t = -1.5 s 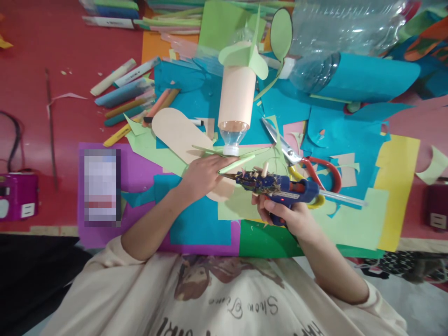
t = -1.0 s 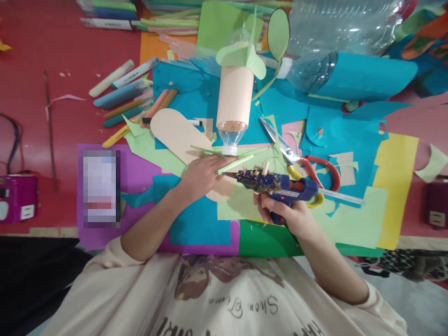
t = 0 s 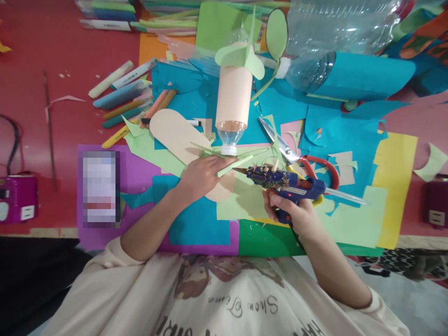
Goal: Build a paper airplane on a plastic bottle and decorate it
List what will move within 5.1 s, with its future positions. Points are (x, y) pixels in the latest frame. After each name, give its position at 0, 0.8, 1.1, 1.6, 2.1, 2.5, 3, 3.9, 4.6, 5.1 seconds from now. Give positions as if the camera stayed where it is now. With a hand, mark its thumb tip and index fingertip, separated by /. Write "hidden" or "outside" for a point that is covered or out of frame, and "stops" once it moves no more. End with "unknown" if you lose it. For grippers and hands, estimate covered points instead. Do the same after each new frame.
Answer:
blue hot glue gun: (288, 184) (295, 183) (298, 182) (303, 181) (309, 181) (310, 181) (401, 163) (403, 173) stops
plastic bottle with peach wrap and green fins: (234, 96) (234, 96) (234, 96) (234, 96) (234, 96) (234, 96) (234, 96) (236, 110) (248, 150) (242, 152)
peach paper wing with green straw: (223, 182) (222, 183) (223, 183) (222, 183) (224, 183) (224, 183) (218, 173) (153, 157) (179, 169) (190, 158)
left hand: (225, 168)/(235, 160) (221, 166)/(236, 160) (223, 167)/(237, 160) (228, 170)/(237, 160) (228, 170)/(237, 161) (228, 171)/(236, 162) (223, 162)/(215, 162) (150, 136)/(143, 129) (193, 150)/(181, 147) (209, 143)/(207, 148)
right hand: (267, 195)/(268, 201) (272, 193)/(274, 200) (275, 194)/(275, 200) (280, 192)/(282, 199) (287, 192)/(288, 201) (287, 191)/(289, 202) (380, 171)/(391, 174) (250, 170)/(247, 176) (257, 180)/(245, 165) (238, 192)/(234, 162)

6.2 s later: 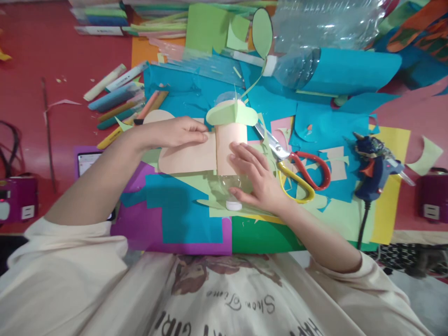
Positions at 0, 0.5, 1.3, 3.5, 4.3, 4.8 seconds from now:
peach paper wing with green straw: (188, 156) (189, 155) hidden hidden (177, 146) (177, 148)

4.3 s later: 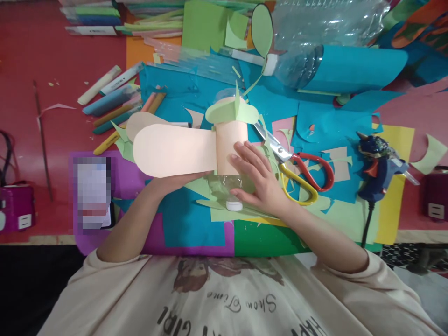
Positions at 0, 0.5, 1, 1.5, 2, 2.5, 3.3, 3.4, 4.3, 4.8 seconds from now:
plastic bottle with peach wrap and green fins: (232, 148) (232, 148) (232, 148) (232, 149) (231, 148) (227, 132) (226, 126) (226, 126) (230, 109) (222, 102)
peach paper wing with green straw: (176, 150) (176, 151) (177, 149) (178, 148) (184, 143) (179, 134) (179, 134) (179, 134) (186, 110) (177, 114)
peach paper wing with green straw: (139, 123) (139, 123) (139, 123) (139, 123) (139, 123) (139, 123) (172, 184) (203, 173) (310, 127) (235, 198)
left hand: (203, 153)/(199, 133) (180, 143)/(196, 130) (203, 172)/(197, 144) (211, 171)/(219, 169) (209, 169)/(213, 158) (181, 152)/(173, 133) (175, 183)/(158, 204) (206, 184)/(191, 204) (224, 163)/(237, 155) (224, 196)/(238, 198)
right hand: (230, 192)/(227, 155) (229, 192)/(226, 154) (229, 191)/(225, 155) (228, 193)/(223, 156) (225, 199)/(223, 156) (222, 178)/(218, 138) (242, 204)/(240, 209) (227, 226)/(222, 198) (345, 139)/(348, 144) (255, 182)/(265, 191)

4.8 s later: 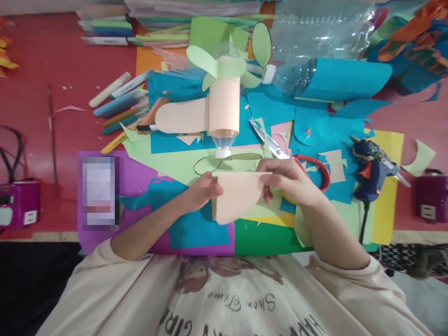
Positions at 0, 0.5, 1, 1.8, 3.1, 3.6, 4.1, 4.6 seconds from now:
blue hot glue gun: (374, 166) (374, 166) (403, 158) (282, 194) (257, 196) (261, 195) (267, 193) (275, 192)
peach paper wing with green straw: (237, 194) (228, 196) (225, 195) (222, 192) stops
left hand: (226, 190)/(239, 196) (233, 177)/(234, 189) unknown
right hand: (255, 180)/(264, 188) (360, 180)/(372, 185) (380, 174)/(397, 180) (275, 210)/(264, 213) (244, 208)/(251, 223) (248, 207)/(254, 224) (253, 205)/(256, 216) (260, 204)/(263, 212)

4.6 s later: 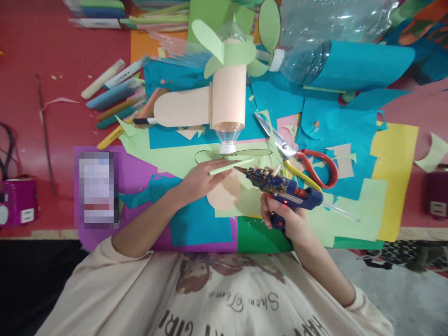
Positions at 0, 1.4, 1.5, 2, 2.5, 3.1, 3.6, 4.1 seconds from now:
blue hot glue gun: (284, 190) (300, 182) (300, 182) (341, 176) (387, 169) (396, 162) stops
peach paper wing with green straw: (224, 189) (225, 188) (225, 188) (229, 186) (228, 187) (237, 196) (269, 184) hidden
left hand: (236, 171)/(241, 163) (235, 171)/(241, 164) (235, 171)/(241, 164) (234, 172)/(236, 167) (232, 172)/(232, 182) (241, 186)/(255, 177) (244, 199)/(254, 181) (231, 157)/(229, 148)
right hand: (265, 201)/(267, 209) (281, 193)/(288, 205) (281, 193)/(288, 205) (325, 189)/(311, 186) (376, 180)/(387, 200) (258, 197)/(253, 187) (277, 177)/(281, 176) unknown

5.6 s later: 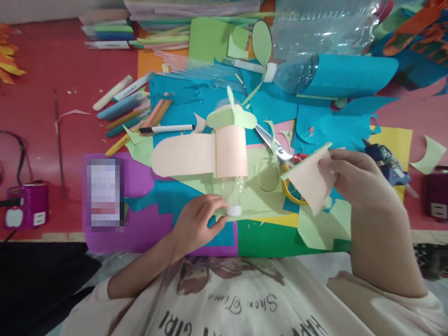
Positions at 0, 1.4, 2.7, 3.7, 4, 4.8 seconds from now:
peach paper wing with green straw: (184, 155) (190, 161) (190, 161) (191, 161) (189, 161) (193, 159)
peach paper wing with green straw: (310, 179) (284, 164) (281, 162) hidden hidden (278, 156)
left hand: (226, 211)/(229, 209) (240, 198)/(240, 181) (239, 198)/(241, 181) stops
right hand: (315, 163)/(321, 167) (245, 148)/(252, 156) (242, 148)/(250, 155) unknown

